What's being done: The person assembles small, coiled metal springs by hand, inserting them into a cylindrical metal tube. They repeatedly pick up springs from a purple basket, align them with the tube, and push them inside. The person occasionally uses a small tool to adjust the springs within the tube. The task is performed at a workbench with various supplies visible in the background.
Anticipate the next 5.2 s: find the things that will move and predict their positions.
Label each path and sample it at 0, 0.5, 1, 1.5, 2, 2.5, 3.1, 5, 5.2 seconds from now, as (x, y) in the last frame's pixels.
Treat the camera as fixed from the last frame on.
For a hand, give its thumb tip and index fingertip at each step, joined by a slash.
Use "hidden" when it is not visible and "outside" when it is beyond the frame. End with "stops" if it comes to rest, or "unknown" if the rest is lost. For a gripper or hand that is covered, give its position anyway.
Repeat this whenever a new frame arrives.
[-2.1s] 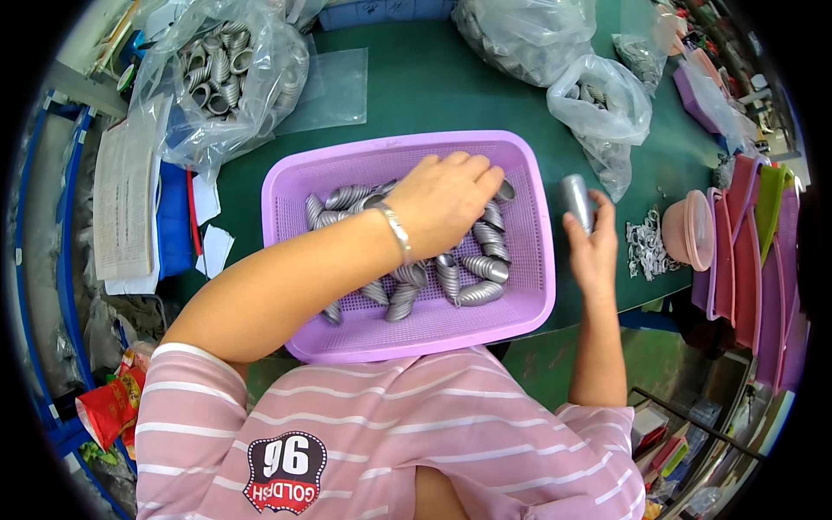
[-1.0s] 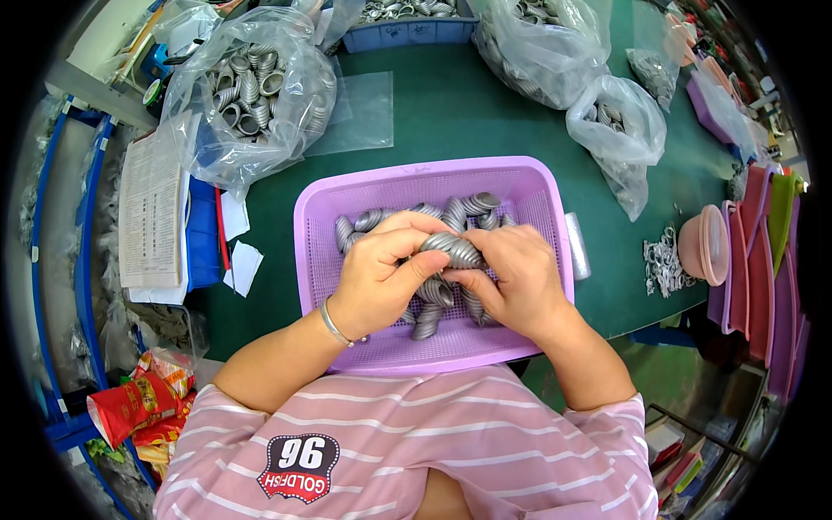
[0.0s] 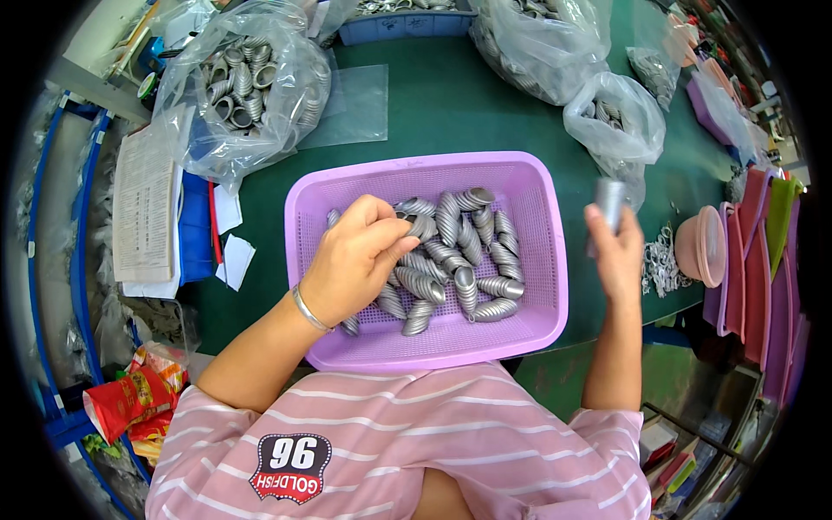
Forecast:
smooth metal cylinder: (606, 214) (633, 225) (457, 240) (569, 171) (560, 170) (555, 165) (543, 169) (551, 197) (502, 220)
coiled metal spring: (419, 227) (400, 222) (404, 249) (388, 242) hidden hidden hidden hidden hidden
coiled metal spring: hidden hidden hidden hidden hidden hidden (442, 211) (370, 220) (408, 230)
left hand: (410, 247)/(406, 231) (385, 251)/(382, 237) (397, 287)/(397, 265) (395, 279)/(388, 256) (421, 296)/(439, 261) (411, 233)/(421, 219) (437, 238)/(443, 205) (368, 231)/(364, 227) (373, 246)/(380, 237)
right hand: (585, 210)/(591, 212) (529, 288)/(551, 167) (459, 274)/(465, 215) (560, 239)/(581, 160) (582, 170)/(574, 150) (573, 166)/(565, 149) (557, 170)/(556, 150) (527, 240)/(555, 173) (496, 245)/(518, 194)

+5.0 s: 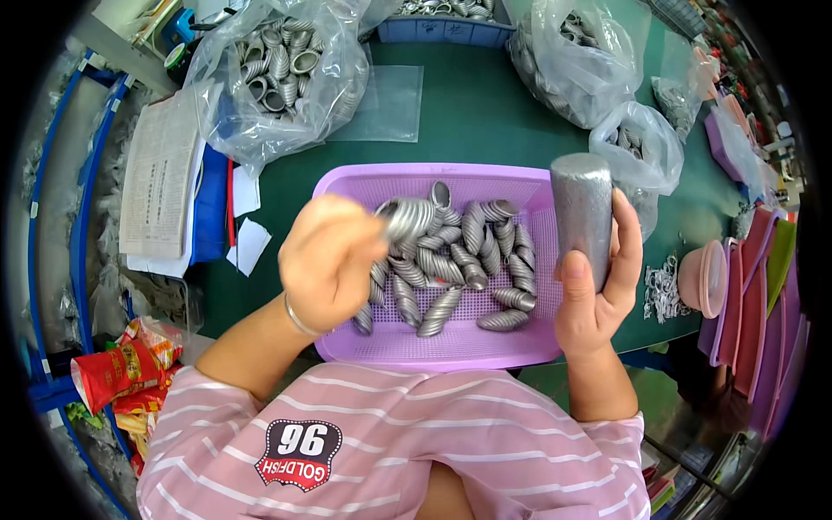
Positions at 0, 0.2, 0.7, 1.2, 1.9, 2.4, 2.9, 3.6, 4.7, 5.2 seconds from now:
smooth metal cylinder: (582, 218) (529, 234) (520, 234) (497, 236) (502, 235) (502, 235) (502, 235) (502, 235) (499, 233) (560, 181)
coiled metal spring: (406, 218) (439, 233) (436, 234) (446, 236) hidden hidden hidden hidden hidden hidden
coiled metal spring: hidden hidden hidden hidden (477, 301) (469, 309) (639, 176) hidden hidden hidden
coiled metal spring: (439, 311) (439, 311) (439, 311) (439, 311) (439, 311) (439, 311) (446, 299) (462, 281) (425, 243) (419, 232)
left hand: (402, 229)/(399, 224) (402, 244)/(410, 236) (414, 230)/(418, 229) (425, 257)/(424, 244) (420, 227)/(415, 193) (422, 229)/(419, 200) (447, 324)/(424, 300) (464, 300)/(462, 261) (427, 255)/(396, 258) (418, 241)/(394, 250)
right hand: (556, 256)/(588, 197) (521, 257)/(547, 211) (515, 256)/(532, 213) (494, 267)/(509, 220) (635, 165)/(646, 148) (477, 309)/(481, 296) (609, 170)/(632, 155) (478, 299)/(478, 263) (497, 267)/(518, 242) (521, 238)/(563, 158)

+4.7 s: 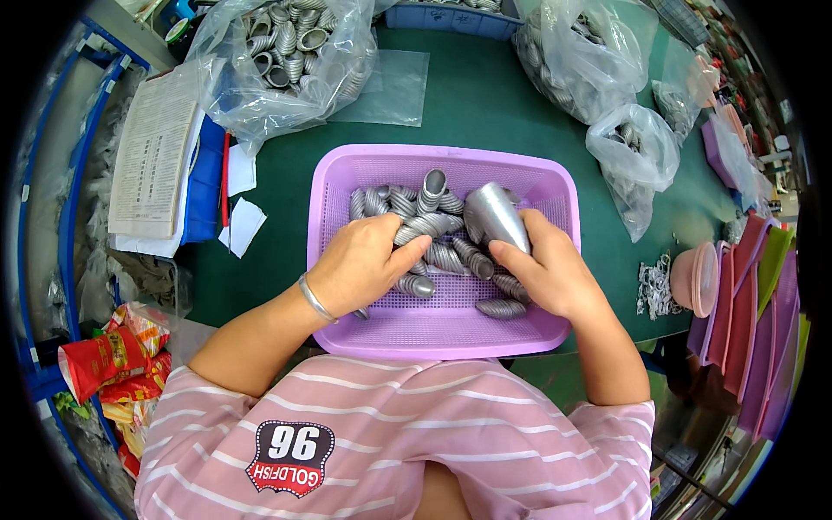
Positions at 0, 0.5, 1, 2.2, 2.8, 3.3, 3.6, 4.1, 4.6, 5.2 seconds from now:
smooth metal cylinder: (498, 221) (567, 169) (545, 238) (500, 219) (500, 219) (500, 219) (500, 219) (500, 219) (498, 217) (608, 225)
coiled metal spring: (424, 229) (418, 217) (424, 230) (433, 273) (447, 304) (443, 304) (444, 321) (447, 286) (457, 300) (457, 300)
left hand: (426, 241)/(393, 244) (418, 226)/(392, 235) (427, 249)/(397, 249) (448, 296)/(426, 270) (441, 319)/(411, 300) (434, 302)/(406, 293) (431, 323)/(404, 305) (444, 297)/(433, 261) (416, 248)/(445, 223) (356, 216)/(361, 173)
right hand: (496, 256)/(517, 231) (526, 225)/(570, 146) (498, 280)/(514, 201) (447, 291)/(452, 263) (429, 342)/(462, 307) (425, 323)/(468, 300) (423, 356)/(445, 348) (445, 308)/(462, 293) (494, 241)/(517, 217) (594, 233)/(604, 226)

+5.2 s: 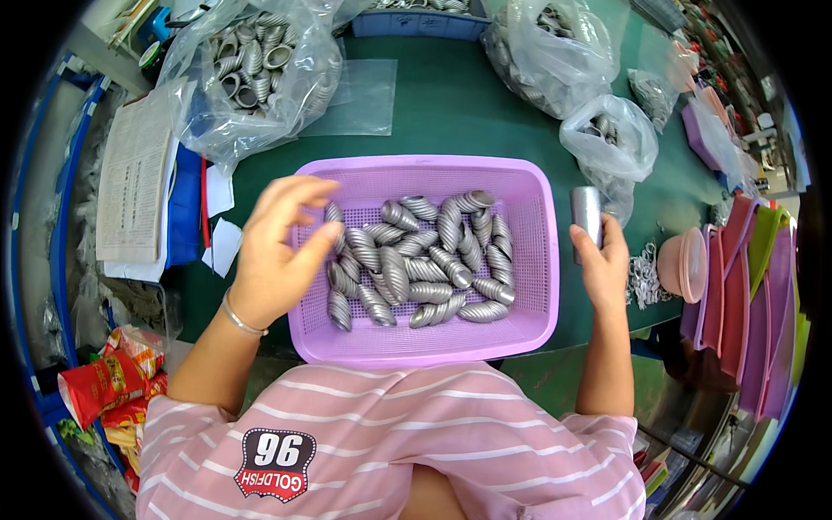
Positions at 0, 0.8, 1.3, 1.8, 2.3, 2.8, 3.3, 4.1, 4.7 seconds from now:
smooth metal cylinder: (586, 221) (579, 244) stops
purple mesh basket: (424, 260) (424, 262) (419, 253) (413, 250) (425, 252) (616, 263) (733, 213) (728, 207) (739, 192)
small clear bag of springs: (610, 148) (610, 148) (641, 154) (643, 193) (656, 188) (648, 185) (641, 183) (631, 194) (634, 181)
left hand: (331, 230)/(332, 188) (316, 287)/(314, 239) (302, 268)/(300, 235) (300, 269)/(307, 249) (300, 290)/(315, 244) (436, 108)/(474, 127) (620, 164)/(609, 165) (642, 127)/(620, 135) (649, 105)/(638, 105)
right hand: (573, 230)/(584, 222) (530, 244)/(531, 243) (683, 158)/(678, 149) (628, 161)/(644, 176) (565, 246)/(570, 215) (692, 336)/(669, 281) (786, 263)/(776, 240) (743, 260)/(771, 215) (756, 249)/(782, 210)

